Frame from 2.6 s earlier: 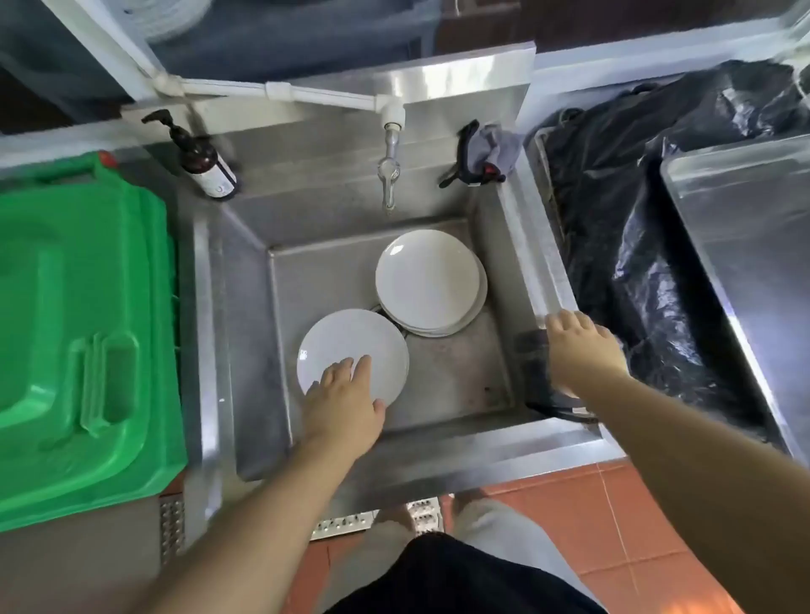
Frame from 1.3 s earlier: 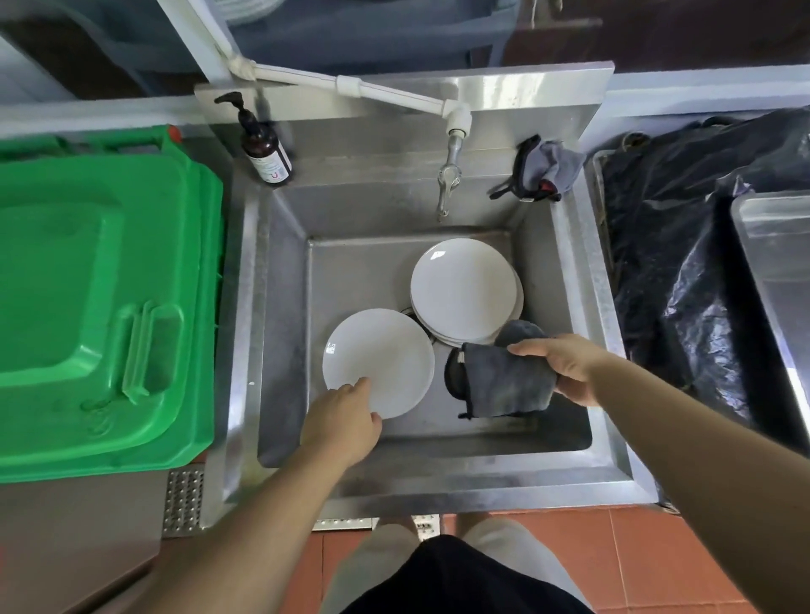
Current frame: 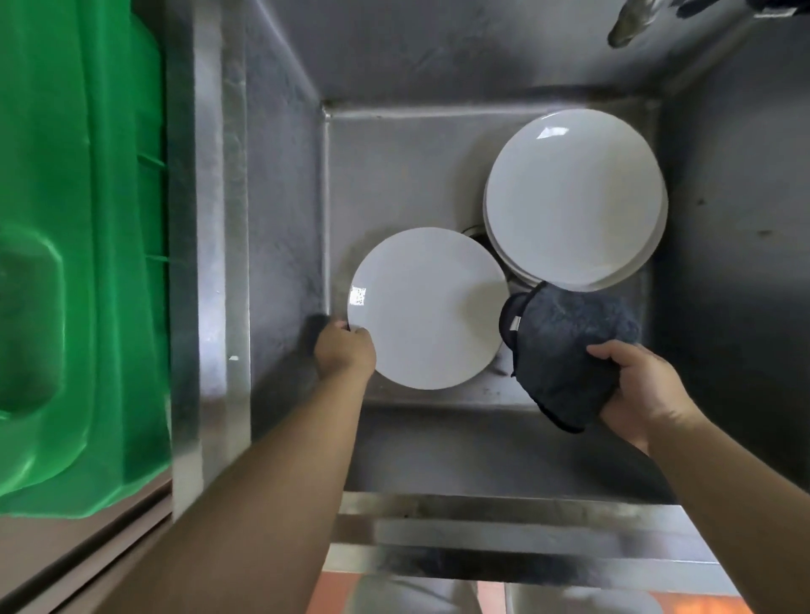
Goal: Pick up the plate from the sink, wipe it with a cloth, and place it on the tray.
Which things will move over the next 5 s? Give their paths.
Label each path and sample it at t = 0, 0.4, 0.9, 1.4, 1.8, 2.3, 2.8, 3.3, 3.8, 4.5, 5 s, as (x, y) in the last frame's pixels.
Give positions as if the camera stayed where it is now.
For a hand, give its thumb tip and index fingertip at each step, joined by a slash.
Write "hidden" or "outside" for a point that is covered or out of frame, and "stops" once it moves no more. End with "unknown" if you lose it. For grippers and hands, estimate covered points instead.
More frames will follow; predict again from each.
white round plate: (429, 308) (429, 308) (421, 317) (411, 328) (412, 310) outside hidden hidden hidden hidden hidden
dark gray cloth with black trim: (570, 353) (568, 347) (594, 343) (635, 358) (797, 361) hidden hidden hidden hidden hidden hidden
left hand: (353, 330)/(359, 332) (353, 337)/(355, 334) (364, 332)/(353, 333) (361, 343)/(362, 326) (335, 339)/(335, 318) unknown
right hand: (588, 350)/(587, 332) (586, 344)/(579, 331) (617, 336)/(601, 322) (669, 340)/(646, 330) outside unknown

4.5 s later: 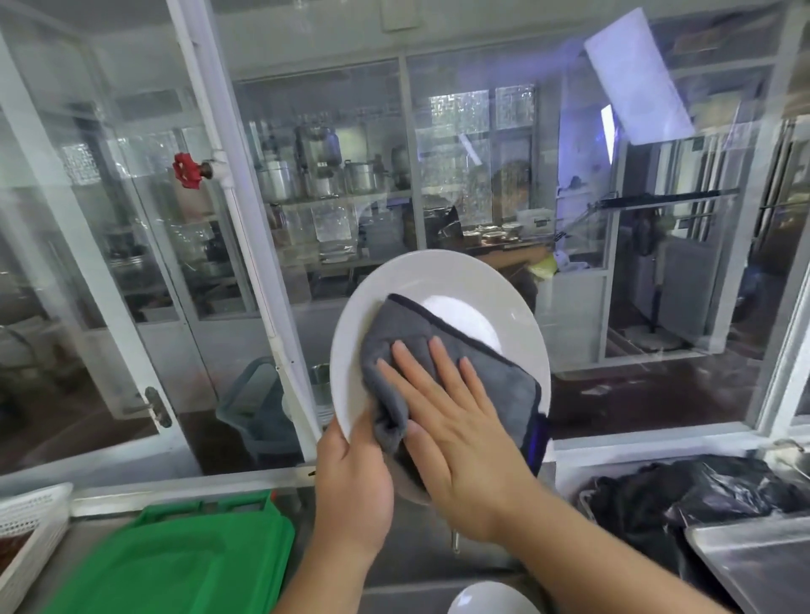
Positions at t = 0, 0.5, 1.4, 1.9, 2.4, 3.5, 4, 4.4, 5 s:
white round plate: (440, 377) (437, 384) (438, 366) (443, 409) (437, 369) (429, 351) (452, 368) (425, 352) (454, 368)
dark gray cloth with black trim: (453, 380) (507, 304) (528, 404) (532, 374) (519, 416) (471, 408) (476, 307) (488, 332) (416, 334)
left hand: (371, 400)/(379, 377) (364, 415)/(357, 386) (368, 388)/(387, 371) (359, 355)/(375, 361) (356, 352)/(371, 348) (390, 394)/(396, 371) (402, 413)/(404, 388) (390, 406)/(393, 379) (408, 415)/(414, 390)
right hand: (409, 419)/(380, 363) (452, 311)/(463, 256) (512, 350)/(505, 351) (500, 339)/(496, 330) (508, 362)/(503, 368) (451, 404)/(455, 353) (439, 295)/(434, 257) (473, 329)/(464, 299) (397, 347)/(381, 311)

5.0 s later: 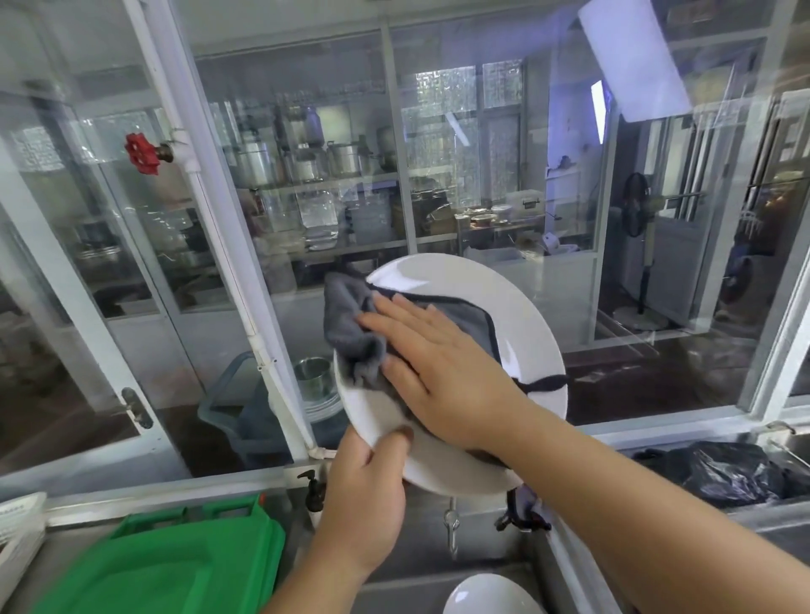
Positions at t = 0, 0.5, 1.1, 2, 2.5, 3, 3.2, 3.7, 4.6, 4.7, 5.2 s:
white round plate: (451, 375) (436, 370) (422, 359) (448, 447) (435, 386) (413, 421) (427, 449) (435, 474) (439, 463) (435, 470) (428, 423)
dark gray cloth with black trim: (408, 339) (505, 334) (491, 420) (539, 477) (539, 463) (538, 450) (538, 445) (545, 446) (390, 383) (395, 369) (436, 356)
left hand: (401, 431)/(406, 400) (395, 428)/(397, 395) (415, 427)/(412, 388) (383, 408)/(363, 398) (376, 420)/(363, 369) (374, 432)/(360, 401) (383, 442)/(376, 423) (394, 476)/(386, 442) (398, 471)/(405, 448) (393, 472)/(400, 446) (389, 432)/(401, 408)
right hand: (386, 356)/(366, 313) (489, 286)/(505, 294) (476, 388)/(472, 376) (489, 444)/(473, 458) unknown

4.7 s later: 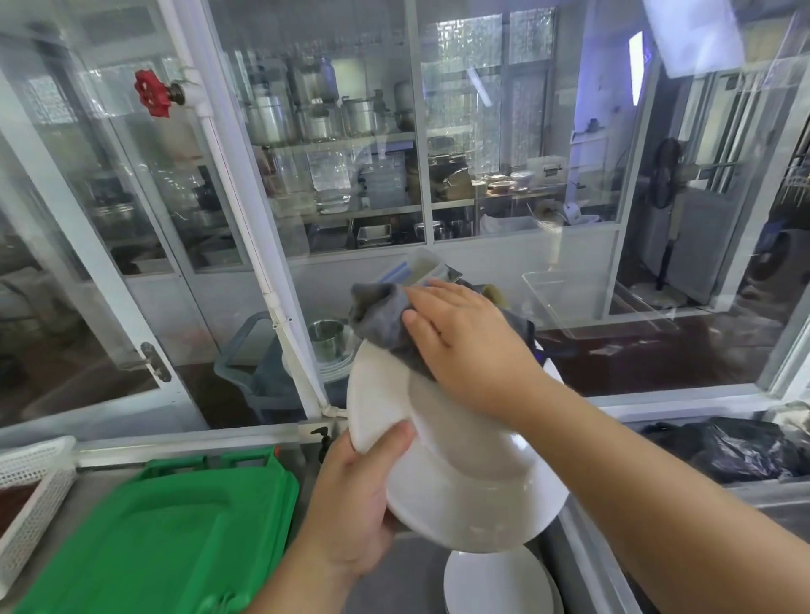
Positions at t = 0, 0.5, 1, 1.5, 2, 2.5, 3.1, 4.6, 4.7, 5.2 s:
white round plate: (457, 428) (450, 382) (445, 380) (415, 340) (425, 322) (448, 369) (432, 360) (451, 384) (446, 376) (412, 360)
dark gray cloth with black trim: (418, 327) (459, 316) (447, 304) (505, 400) (506, 404) (564, 371) (507, 361) (424, 307) (454, 296) (520, 387)
left hand: (415, 427)/(420, 404) (411, 389)/(424, 366) (398, 387)/(403, 360) (395, 370)/(379, 334) (442, 404)/(428, 357) (382, 355)/(397, 341) (388, 357)/(394, 339) (396, 382)/(415, 358) (389, 385)/(408, 361) (379, 376)/(373, 348)
right hand: (413, 315)/(404, 313) (442, 305)/(433, 287) (439, 280)/(434, 287) (518, 344)/(491, 352) (518, 342)/(482, 347) (546, 306)/(532, 328) (504, 355)/(499, 321) (407, 276)/(406, 286) (431, 252)/(442, 275) (515, 319)/(497, 342)

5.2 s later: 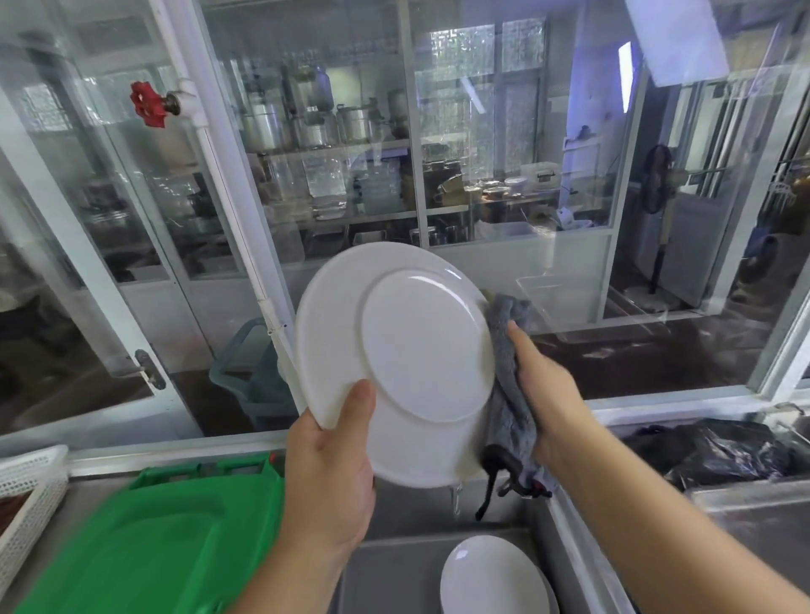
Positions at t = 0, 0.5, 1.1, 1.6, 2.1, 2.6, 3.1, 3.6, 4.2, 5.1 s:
white round plate: (402, 365) (426, 353) (440, 384) (424, 394) (408, 359) (407, 374) (408, 380) (412, 358) (438, 437) (490, 521)
dark gray cloth with black trim: (510, 390) (515, 410) (538, 364) (528, 399) (479, 404) (428, 348) (504, 394) (503, 429) (537, 488) (611, 584)
left hand: (370, 381)/(364, 353) (413, 413)/(410, 372) (380, 370)/(393, 363) (357, 382)/(374, 371) (375, 370)/(374, 357) (375, 379)/(377, 363) (384, 381)/(378, 368) (398, 401)/(407, 423) (403, 503)/(436, 472) (389, 501)/(401, 490)
right hand: (504, 324)/(487, 346) (524, 339)/(492, 360) (528, 297)/(515, 331) (524, 336)/(507, 358) (474, 386)/(486, 361) (413, 333)/(412, 285) (514, 341)/(503, 337) (520, 371)/(492, 382) (507, 428)/(477, 424) (571, 525)/(536, 524)

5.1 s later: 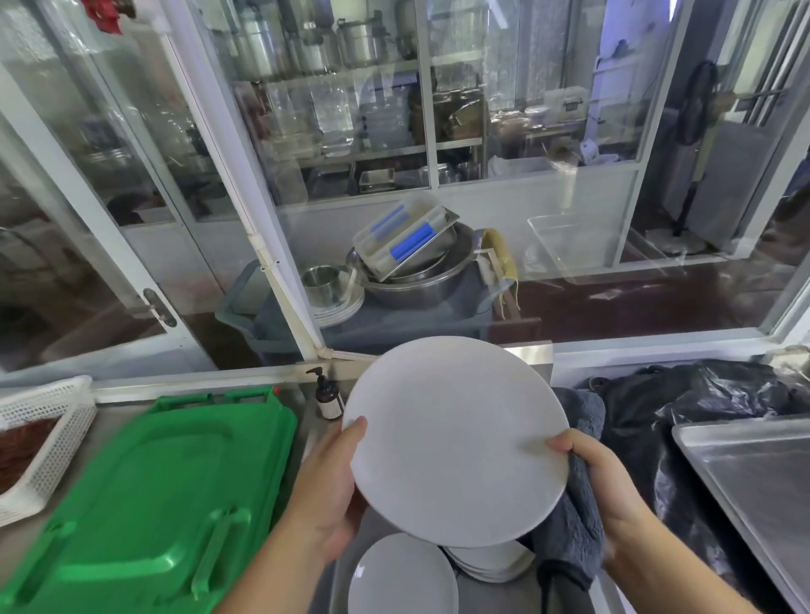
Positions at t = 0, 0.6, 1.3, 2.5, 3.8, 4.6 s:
white round plate: (456, 441) (576, 476) outside outside outside outside
dark gray cloth with black trim: (571, 500) (726, 586) outside outside outside outside
left hand: (366, 423)/(380, 414) (487, 426)/(498, 412) outside/(804, 534) outside (742, 499)/(725, 484) (453, 581)/(447, 566)
right hand: (539, 447)/(506, 446) (689, 521)/(682, 502) outside outside outside (538, 576)/(542, 570)

